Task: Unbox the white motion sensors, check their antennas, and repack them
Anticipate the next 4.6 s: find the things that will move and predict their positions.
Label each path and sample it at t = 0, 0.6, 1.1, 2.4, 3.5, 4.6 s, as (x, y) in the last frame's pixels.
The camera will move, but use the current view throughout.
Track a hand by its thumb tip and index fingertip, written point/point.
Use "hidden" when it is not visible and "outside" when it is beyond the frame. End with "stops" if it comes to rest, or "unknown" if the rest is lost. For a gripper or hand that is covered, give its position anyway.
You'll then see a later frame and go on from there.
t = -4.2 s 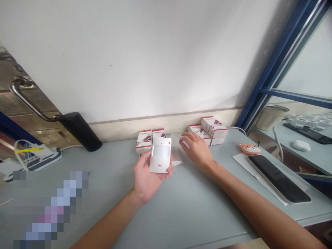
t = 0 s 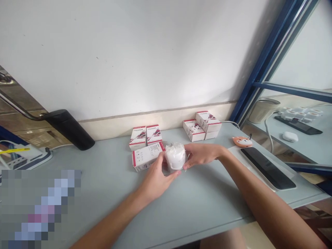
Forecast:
white motion sensor: (175, 157) (175, 159) (172, 158) (154, 140) (161, 144) (161, 143)
clear plastic bag: (176, 155) (175, 157) (172, 156) (157, 140) (162, 144) (161, 143)
left hand: (179, 170)/(173, 156) (180, 171)/(172, 158) (178, 166)/(172, 156) (144, 139)/(143, 132) (164, 155)/(150, 135) (148, 142)/(160, 142)
right hand: (187, 176)/(174, 162) (184, 172)/(174, 162) (181, 174)/(177, 169) (173, 137)/(175, 136) (174, 134)/(176, 137) (174, 137)/(174, 132)

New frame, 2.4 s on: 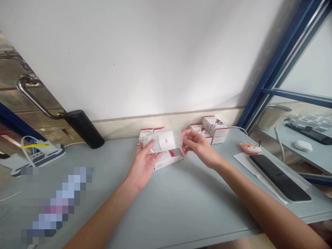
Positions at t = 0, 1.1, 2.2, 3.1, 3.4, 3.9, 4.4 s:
white motion sensor: (163, 142) (170, 146) (170, 145) (166, 157) (174, 148) (183, 146) (180, 141)
clear plastic bag: (166, 142) (171, 146) (170, 145) (166, 154) (174, 146) (183, 145) (180, 141)
red and white sensor box: (167, 158) (167, 158) (167, 158) (167, 158) (167, 158) (166, 155) (167, 151)
left hand: (154, 140)/(152, 133) (173, 157)/(159, 137) (158, 143)/(169, 144) (166, 146)/(167, 153) (163, 147)/(164, 145) (162, 164)/(165, 149) (166, 159)/(166, 145)
right hand: (182, 140)/(183, 138) (183, 137)/(184, 140) (183, 140)/(182, 135) (168, 172)/(158, 149) (171, 161)/(172, 130) (177, 152)/(184, 135) (177, 148)/(181, 133)

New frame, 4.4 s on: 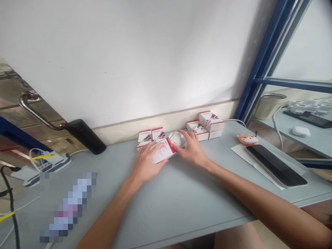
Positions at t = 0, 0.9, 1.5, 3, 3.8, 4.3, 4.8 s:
red and white sensor box: (162, 151) (161, 150) (164, 160) (171, 157) stops
left hand: (164, 158)/(164, 145) (167, 157)/(157, 137) (170, 162)/(157, 146) unknown
right hand: (174, 146)/(177, 131) (169, 156)/(162, 138) (174, 156)/(163, 147) (175, 141)/(173, 132) (178, 142)/(173, 140) (178, 143)/(175, 145) (185, 129)/(183, 128)

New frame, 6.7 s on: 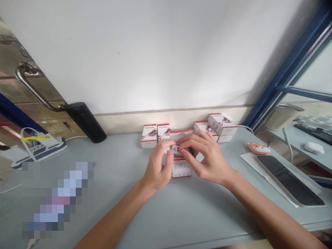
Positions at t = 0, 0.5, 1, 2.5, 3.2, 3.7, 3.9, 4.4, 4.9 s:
red and white sensor box: (181, 163) (185, 160) (186, 160) (184, 159) (181, 159) (169, 146) (172, 138) (150, 127) (149, 128)
small white mounting bracket: (176, 149) (184, 149) (184, 149) hidden hidden hidden hidden hidden hidden
small packet of screws: hidden hidden (208, 124) (183, 143) hidden hidden hidden hidden hidden
left hand: (170, 151)/(176, 145) (171, 150)/(177, 145) (179, 156)/(184, 146) (178, 153)/(181, 144) (175, 151)/(176, 142) (156, 136)/(155, 136) (152, 135)/(151, 137) (136, 133)/(141, 130) (147, 133)/(140, 126)
right hand: (182, 152)/(181, 154) (212, 130)/(208, 126) (209, 125)/(205, 123) (186, 142)/(181, 134) (186, 148)/(188, 149) (176, 161)/(179, 133) (177, 155)/(178, 136) (147, 144)/(140, 136) (177, 119)/(177, 106)

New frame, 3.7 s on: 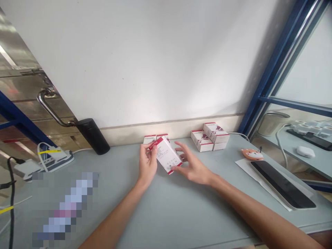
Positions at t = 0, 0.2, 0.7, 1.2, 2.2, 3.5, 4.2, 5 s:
red and white sensor box: (167, 155) (169, 148) (151, 138) stops
red and white sensor box: (216, 133) (216, 133) (216, 133) (216, 133) (215, 128) (182, 159) (178, 163) (174, 157)
left hand: (156, 147)/(155, 147) (152, 146)/(152, 147) (138, 145)/(142, 142) (147, 144)/(141, 137) (142, 144)/(142, 144) (183, 168)/(169, 145) (182, 170)/(175, 154) (174, 162)/(172, 156)
right hand: (174, 169)/(176, 143) (174, 163)/(175, 146) (148, 154)/(142, 147) (173, 131)/(173, 119) (210, 133)/(215, 125) (187, 147)/(189, 156) (190, 152)/(184, 148) (181, 159)/(177, 155)

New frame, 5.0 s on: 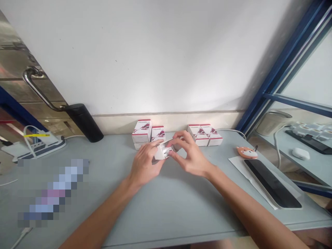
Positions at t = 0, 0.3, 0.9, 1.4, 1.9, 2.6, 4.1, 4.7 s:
red and white sensor box: (164, 151) (165, 148) (165, 149) (163, 148) (166, 146) (165, 149) (171, 147) (157, 162)
small white mounting bracket: (168, 151) (176, 138) (202, 131) hidden hidden hidden hidden hidden
small packet of screws: hidden hidden (170, 148) (170, 145) (199, 129) hidden hidden hidden
white motion sensor in clear bag: hidden hidden hidden hidden hidden hidden (176, 143) (197, 129)
left hand: (165, 156)/(163, 149) (165, 155)/(162, 148) (165, 155)/(162, 148) (164, 154)/(164, 149) (163, 153)/(161, 147) (161, 153)/(165, 149) (169, 152)/(175, 140) (153, 148)/(148, 126)
right hand: (172, 153)/(168, 148) (181, 138)/(181, 136) (197, 129)/(195, 129) (178, 147)/(169, 146) (200, 127)/(199, 128) (178, 142)/(175, 143) (186, 136)/(187, 139) (215, 123)/(210, 126)

